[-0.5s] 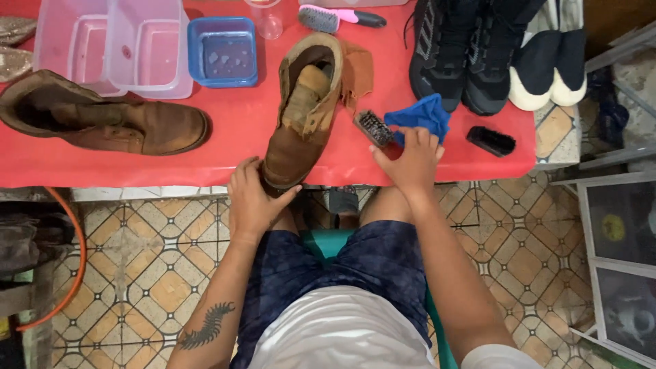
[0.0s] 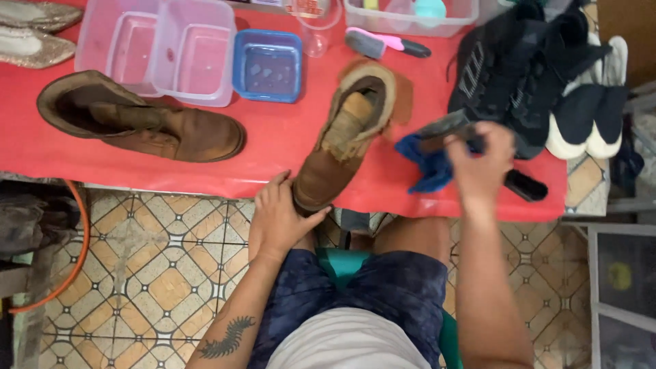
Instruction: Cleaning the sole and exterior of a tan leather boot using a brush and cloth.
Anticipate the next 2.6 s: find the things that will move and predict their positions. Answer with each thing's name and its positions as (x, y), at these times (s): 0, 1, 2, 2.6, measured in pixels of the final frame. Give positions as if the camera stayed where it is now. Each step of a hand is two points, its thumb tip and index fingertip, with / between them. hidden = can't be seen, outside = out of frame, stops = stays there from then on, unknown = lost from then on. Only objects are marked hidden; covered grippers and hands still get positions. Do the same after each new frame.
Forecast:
wooden bristle brush: (449, 131) (261, 74) (256, 20) (449, 88)
right hand: (450, 140)/(471, 131) (277, 70)/(267, 75) (257, 26)/outside (477, 101)/(453, 73)

